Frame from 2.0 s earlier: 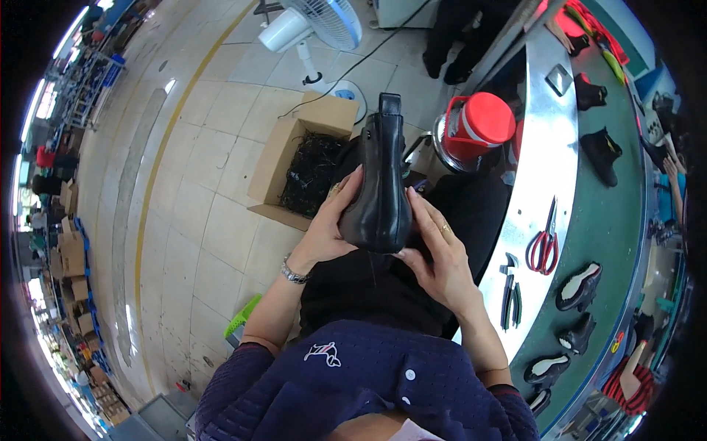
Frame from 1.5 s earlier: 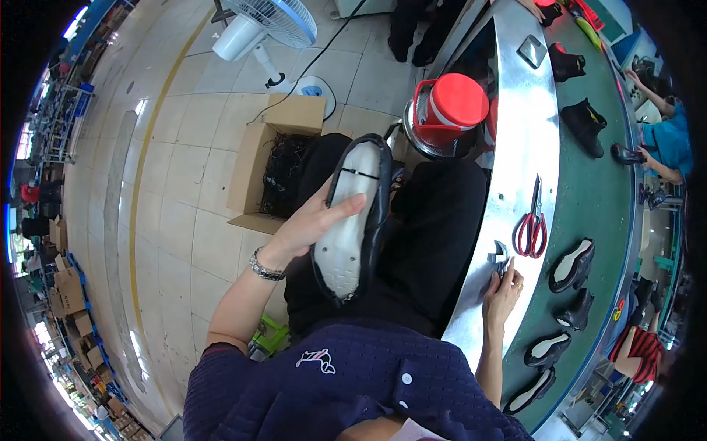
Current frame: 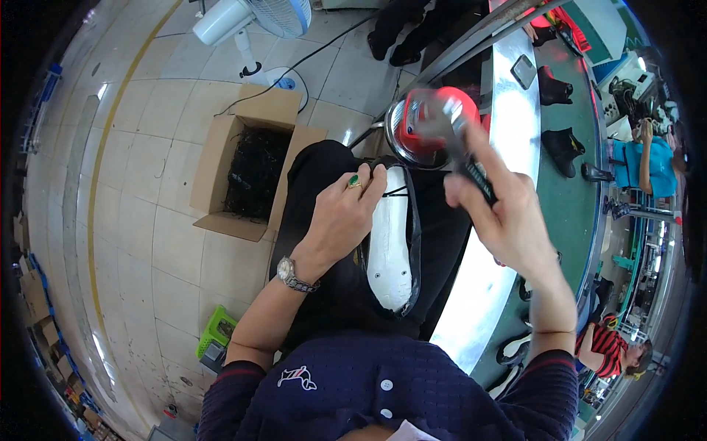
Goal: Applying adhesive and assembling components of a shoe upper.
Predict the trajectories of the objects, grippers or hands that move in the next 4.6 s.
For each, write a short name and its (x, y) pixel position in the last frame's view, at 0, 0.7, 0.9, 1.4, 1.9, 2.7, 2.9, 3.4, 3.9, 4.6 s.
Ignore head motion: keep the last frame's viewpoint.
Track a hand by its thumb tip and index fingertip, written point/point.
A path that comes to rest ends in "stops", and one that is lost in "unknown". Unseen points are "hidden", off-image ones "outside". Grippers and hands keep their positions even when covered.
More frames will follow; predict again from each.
black ankle boot on a last: (391, 237) (395, 233) (386, 226) (385, 234) (391, 234) (383, 232) (384, 235) (379, 231) (376, 274) (411, 187)
green-handled lasting pliers: (458, 149) (452, 137) (433, 161) hidden hidden (495, 252) (495, 252) hidden hidden hidden
red-handled scissors: (511, 235) (511, 235) (511, 235) (511, 235) (511, 235) (436, 280) (430, 273) (489, 254) hidden hidden
left hand: (364, 192)/(380, 168) (371, 182)/(378, 167) (363, 175)/(365, 152) (375, 178)/(392, 148) (375, 173)/(399, 147) (370, 206)/(357, 177) (371, 210)/(357, 180) (376, 183)/(377, 167) (339, 169)/(327, 153) (456, 225)/(455, 201)
right hand: (441, 197)/(443, 130) (429, 186)/(436, 129) (438, 192)/(443, 142) (474, 234)/(491, 221) (503, 231)/(501, 224) (465, 290)/(415, 306) (444, 267)/(416, 301) (482, 247)/(482, 242) (513, 203)/(518, 202) (477, 233)/(479, 223)

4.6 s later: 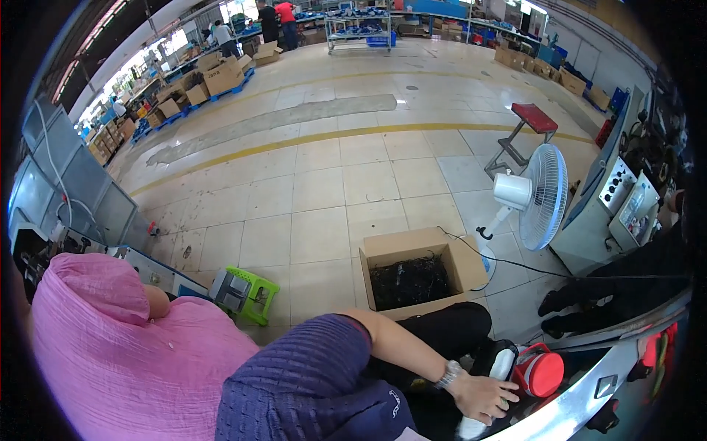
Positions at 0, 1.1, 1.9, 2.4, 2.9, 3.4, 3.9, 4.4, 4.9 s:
black ankle boot on a last: (488, 386) (522, 389) (502, 387) (505, 388) (507, 387) (505, 384) (514, 386) (514, 385) (519, 381)
green-handled lasting pliers: hidden hidden (505, 435) (534, 425) (537, 431) (540, 413) (527, 405) (542, 388) (528, 387)
left hand: (484, 426)/(497, 416) (541, 388)/(537, 379) (484, 410)/(536, 386) (492, 407)/(524, 396) (495, 405)/(527, 391) (497, 404)/(525, 390) (499, 389)/(534, 372) (501, 385)/(525, 372) (502, 378)/(531, 361)
right hand: outside outside (504, 432)/(519, 418) (536, 423)/(558, 414) (534, 421)/(552, 414) (525, 417)/(548, 408) (516, 416)/(541, 400) (522, 400)/(555, 376) (518, 400)/(548, 377)

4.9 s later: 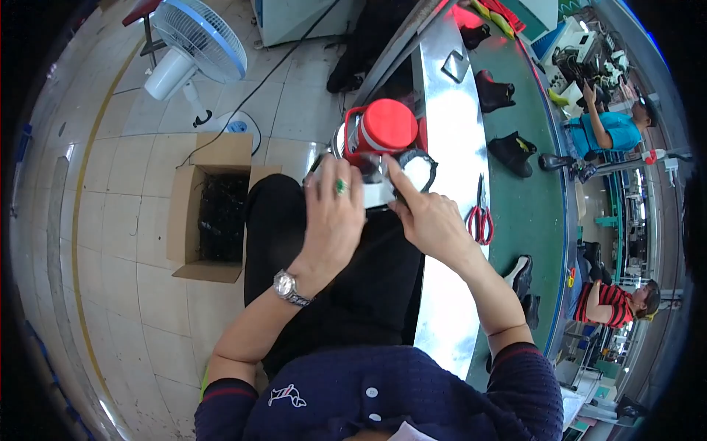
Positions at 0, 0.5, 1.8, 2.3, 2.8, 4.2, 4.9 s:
black ankle boot on a last: (373, 182) (374, 189) (323, 246) (325, 255) (323, 246) stops
green-handled lasting pliers: (389, 182) (371, 189) (332, 272) (321, 211) (329, 197) (333, 295) (312, 261)
left hand: (357, 207)/(356, 167) (340, 220)/(346, 172) (276, 242)/(305, 226) (319, 239)/(313, 205) (318, 238)/(310, 204) (311, 268)/(309, 228) (321, 281)/(314, 229)
right hand: (399, 204)/(394, 155) (382, 211)/(376, 167) (358, 289)/(316, 258) (346, 246)/(316, 181) (359, 230)/(331, 195) (366, 295)/(315, 287) (343, 276)/(300, 241)

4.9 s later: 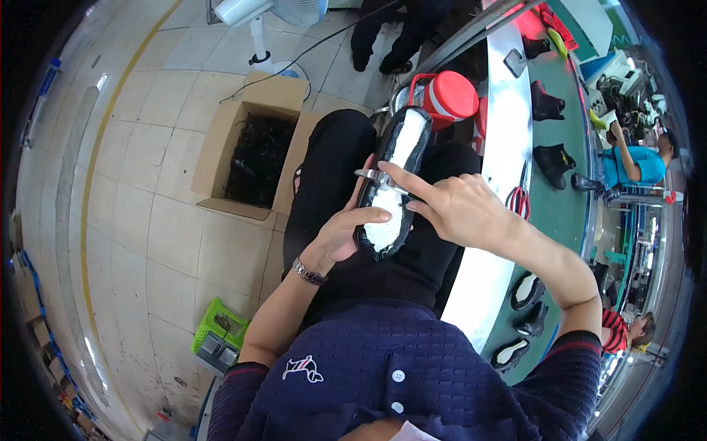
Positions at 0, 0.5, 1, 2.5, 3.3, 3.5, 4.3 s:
black ankle boot on a last: (394, 182) (395, 176) (395, 174) (391, 178) (412, 178) (416, 202) (418, 216)
green-handled lasting pliers: (392, 184) (392, 203) (396, 224) (430, 127) (502, 207) (492, 231) (485, 236)
left hand: (385, 213)/(379, 167) (374, 227)/(376, 178) (364, 201)/(368, 176) (382, 240)/(371, 182) (408, 238)/(390, 147) (402, 265)/(392, 158) (429, 194)/(415, 188)
right hand: (416, 206)/(387, 160) (415, 219)/(385, 186) (440, 244)/(393, 218) (421, 194)/(390, 140) (469, 229)/(464, 217) (454, 236)/(439, 257) (435, 244)/(464, 273)

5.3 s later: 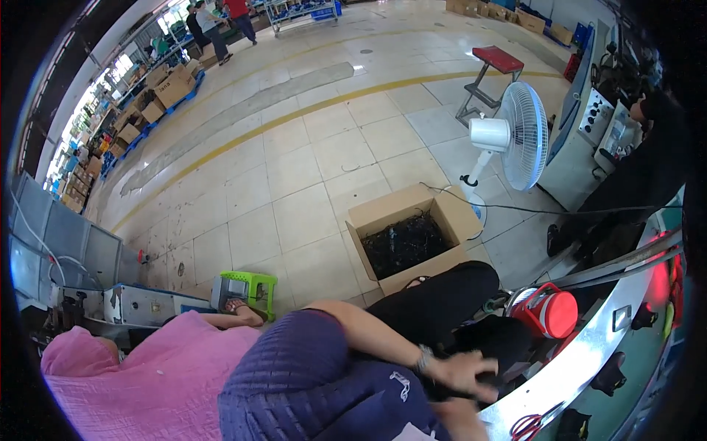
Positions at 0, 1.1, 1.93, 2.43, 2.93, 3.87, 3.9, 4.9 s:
black ankle boot on a last: (475, 358) (496, 362) outside outside outside stops
black ankle boot with yellow lining: (572, 426) (572, 426) (572, 426) (572, 426) (562, 440) (491, 336) (490, 332) (498, 341)
left hand: (493, 390)/(489, 377) (513, 325)/(507, 361) (520, 400)/(525, 394) (506, 379)/(510, 378) (498, 378)/(504, 377) (460, 361)/(500, 314) (460, 358)/(498, 310) (474, 359)/(493, 311)
right hand: (436, 398)/(441, 409) (472, 440)/(490, 437) outside outside (574, 437)/(574, 436) (534, 394)/(540, 383) (523, 404)/(531, 396) (472, 373)/(481, 359)

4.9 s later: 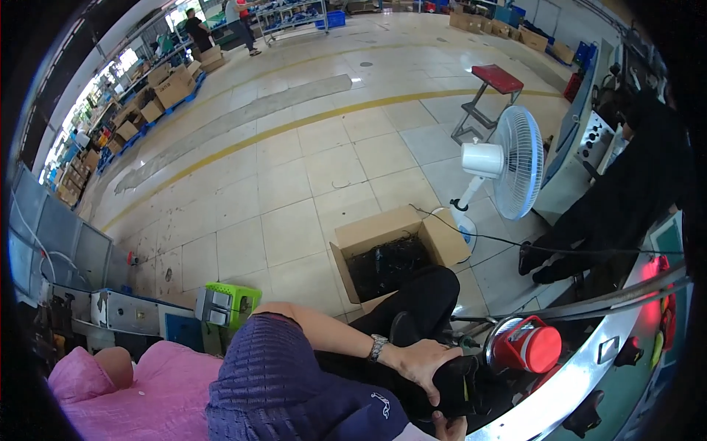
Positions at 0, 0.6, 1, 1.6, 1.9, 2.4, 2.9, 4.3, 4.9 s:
green-handled lasting pliers: outside outside outside outside outside outside outside (480, 392) (483, 385)
black ankle boot with yellow lining: (462, 386) (487, 365) (471, 393) (447, 404) (436, 400) (439, 394) (452, 376) (466, 369) (461, 371)
left hand: (433, 403)/(461, 355) (463, 383)/(477, 342) (425, 423)/(467, 394) (400, 419)/(436, 400) (392, 416)/(423, 397) (398, 411)/(429, 385) (495, 347)/(499, 330) (490, 349)/(500, 344) (494, 345)/(498, 344)
right hand: (431, 414)/(444, 400) (463, 398)/(479, 385) (426, 430)/(467, 415) (432, 420)/(449, 393) (419, 417)/(429, 395) (425, 405)/(438, 381) (401, 406)/(453, 388) (483, 391)/(497, 374) (474, 395)/(499, 374)

